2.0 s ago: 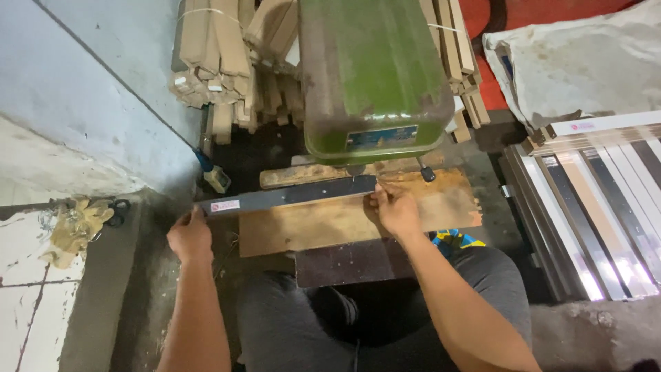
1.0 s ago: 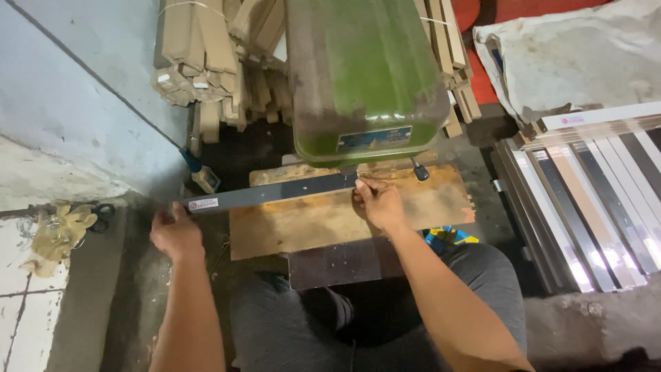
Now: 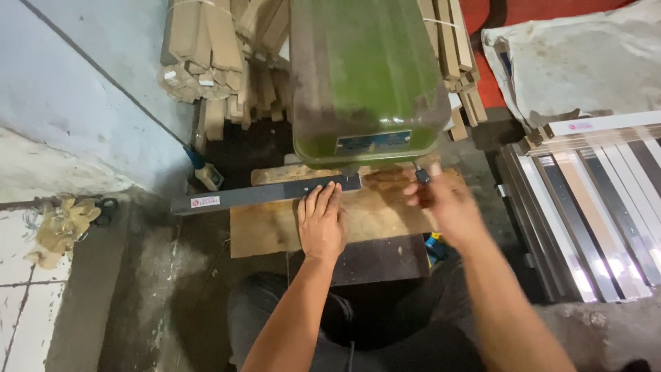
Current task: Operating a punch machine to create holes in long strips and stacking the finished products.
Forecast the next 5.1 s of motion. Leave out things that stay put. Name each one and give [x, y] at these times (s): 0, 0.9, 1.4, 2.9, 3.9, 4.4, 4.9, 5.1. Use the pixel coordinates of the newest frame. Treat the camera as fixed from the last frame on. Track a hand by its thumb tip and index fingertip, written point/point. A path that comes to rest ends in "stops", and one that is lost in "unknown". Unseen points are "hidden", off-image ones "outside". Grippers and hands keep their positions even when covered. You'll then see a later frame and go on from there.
bundle of black-faced wooden strips: [266, 193] [268, 195] [269, 195] [270, 194] [267, 194] [274, 195] [352, 205] [395, 194]
machine feed lever with black knobs: [421, 175] [430, 166] [441, 138] [407, 168] [425, 175] stops
left hand: [338, 205]/[339, 188] [338, 208]/[338, 186] [340, 209]/[337, 186] [341, 209]/[338, 183] [304, 201]/[300, 176] [192, 204]/[174, 213] [277, 228]/[258, 207] [320, 212]/[310, 194]
right hand: [422, 169]/[403, 186] [414, 62]/[405, 61] [446, 158]/[439, 131] [455, 103]/[450, 96] [388, 191]/[393, 195] [366, 188]/[365, 189] [448, 192]/[447, 189] [490, 183]/[489, 181]

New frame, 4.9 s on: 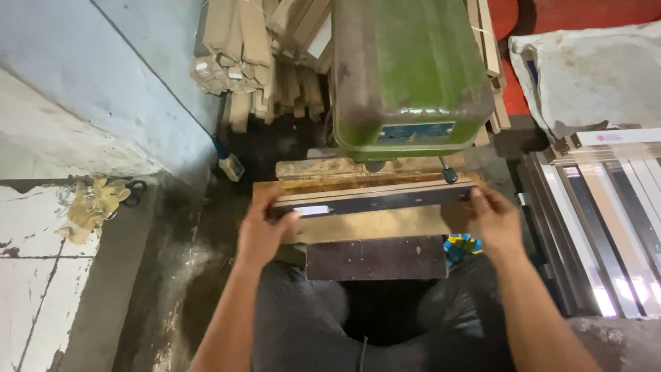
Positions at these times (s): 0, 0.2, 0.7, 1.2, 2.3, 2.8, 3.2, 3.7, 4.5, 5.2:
bundle of black-faced wooden strips: [374, 200] [416, 192] [422, 179] [422, 178] [425, 176] [425, 176] [422, 174] [420, 173] [425, 173] [416, 175]
machine feed lever with black knobs: [449, 175] [449, 175] [449, 175] [449, 175] [458, 174] [451, 177] [450, 176] [450, 176] [463, 170] [449, 175]
left hand: [299, 217]/[282, 196] [342, 205]/[332, 188] [353, 194]/[341, 177] [353, 192]/[344, 172] [349, 192]/[345, 172] [352, 194]/[345, 173] [350, 186]/[339, 174] [348, 185]/[339, 176] [346, 186]/[340, 172] [344, 190]/[337, 178]
right hand: [471, 193]/[469, 190] [514, 187]/[512, 185] [518, 172]/[516, 170] [519, 171]/[515, 170] [443, 165]/[447, 175] [442, 196]/[437, 195] [423, 191]/[422, 172] [427, 181]/[424, 179] [434, 164]/[433, 149] [514, 181]/[508, 153]

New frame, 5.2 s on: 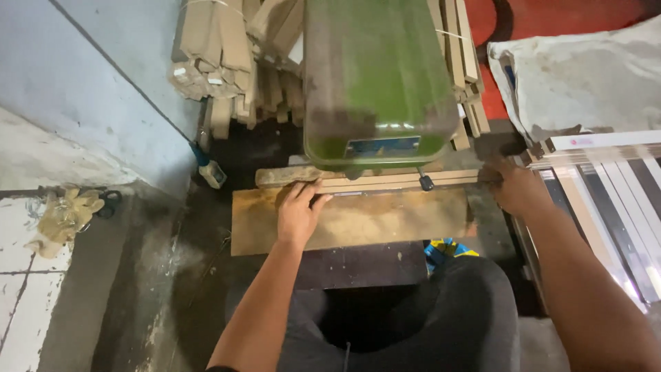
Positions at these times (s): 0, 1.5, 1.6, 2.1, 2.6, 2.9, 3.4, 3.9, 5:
bundle of black-faced wooden strips: [398, 183] [288, 197] [289, 196] [288, 198] [288, 196] [289, 197] [289, 191] [288, 190] [303, 190]
machine feed lever with black knobs: [427, 182] [427, 182] [427, 182] [427, 187] [438, 181] [444, 174] [424, 186] [416, 177] [459, 190]
left hand: [326, 198]/[319, 187] [347, 200]/[338, 181] [348, 200]/[339, 182] [348, 200]/[339, 183] [349, 199]/[341, 182] [347, 199]/[341, 182] [347, 195]/[343, 180] [345, 195]/[343, 181] [328, 199]/[328, 179]
right hand: [492, 188]/[487, 161] [374, 202]/[375, 180] [374, 203]/[376, 182] [434, 180]/[420, 192] [416, 168]/[418, 174] [417, 171]/[428, 192] [427, 187]/[424, 205] [418, 181]/[419, 191] [573, 312]/[552, 295]

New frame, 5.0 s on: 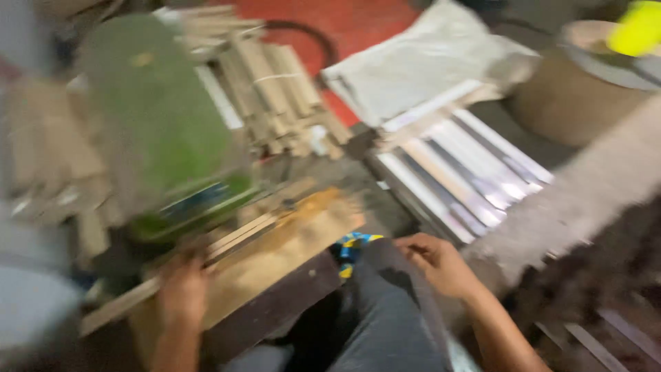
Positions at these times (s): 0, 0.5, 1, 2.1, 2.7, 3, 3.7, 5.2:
bundle of black-faced wooden strips: [181, 273] [287, 310] outside outside outside outside outside outside
right hand: [407, 251]/[393, 247] [476, 309]/[462, 292] outside outside outside outside outside outside

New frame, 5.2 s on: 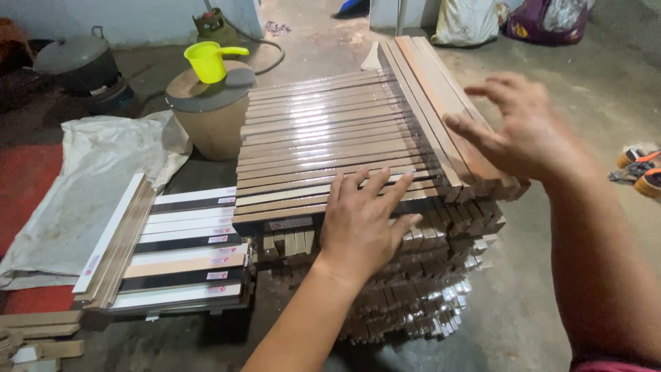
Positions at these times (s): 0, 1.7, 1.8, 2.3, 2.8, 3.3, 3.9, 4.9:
bundle of white-faced wooden strips: [111, 232] [111, 232] [111, 232] [111, 232] [111, 232] [102, 231] [142, 252] [172, 251]
left hand: [420, 216]/[410, 173] [369, 225]/[355, 187] [304, 245]/[293, 218] [114, 352]/[113, 342] [89, 332]/[91, 334] [43, 318]/[66, 316] [127, 306]/[137, 307] [177, 327]/[157, 322]

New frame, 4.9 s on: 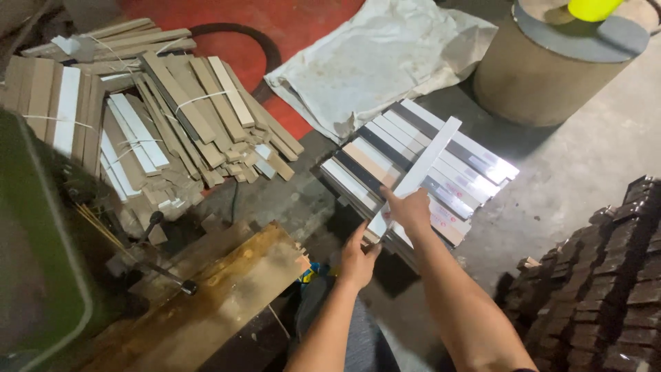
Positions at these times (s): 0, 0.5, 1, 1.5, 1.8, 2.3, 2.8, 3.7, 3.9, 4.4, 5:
bundle of white-faced wooden strips: [416, 176] [421, 179] [438, 196] [315, 274] [260, 331] [194, 329] [181, 310] [165, 305] stops
left hand: [379, 246]/[365, 223] [376, 247]/[366, 224] [364, 253]/[347, 229] outside/[249, 355] outside outside outside outside outside outside [161, 323]/[151, 316]
right hand: [382, 190]/[418, 195] [400, 190]/[416, 200] [414, 216]/[421, 209] [298, 307]/[310, 284] [330, 268]/[353, 246] [275, 263]/[283, 256] [264, 246]/[270, 238] [259, 241]/[259, 237] [258, 242]/[259, 237] [255, 242]/[257, 236] [237, 255]/[243, 246]

